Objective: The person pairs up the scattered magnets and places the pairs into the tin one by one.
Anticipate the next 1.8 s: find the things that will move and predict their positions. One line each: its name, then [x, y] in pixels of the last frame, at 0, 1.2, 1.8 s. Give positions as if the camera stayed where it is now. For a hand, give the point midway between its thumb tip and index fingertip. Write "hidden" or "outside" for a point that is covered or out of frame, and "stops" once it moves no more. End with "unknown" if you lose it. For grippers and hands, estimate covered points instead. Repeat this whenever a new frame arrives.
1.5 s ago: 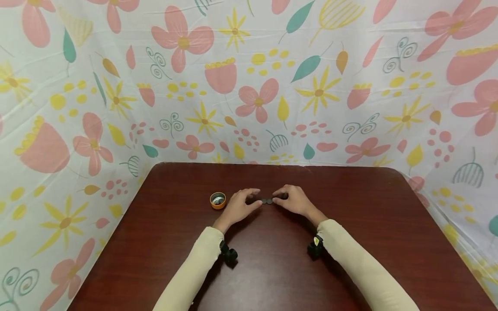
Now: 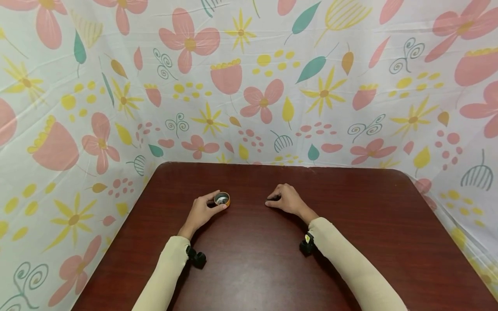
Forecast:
pair of small dark round magnets: [273, 199] [272, 199] [258, 196]
right hand: [274, 202] [277, 200] [263, 197]

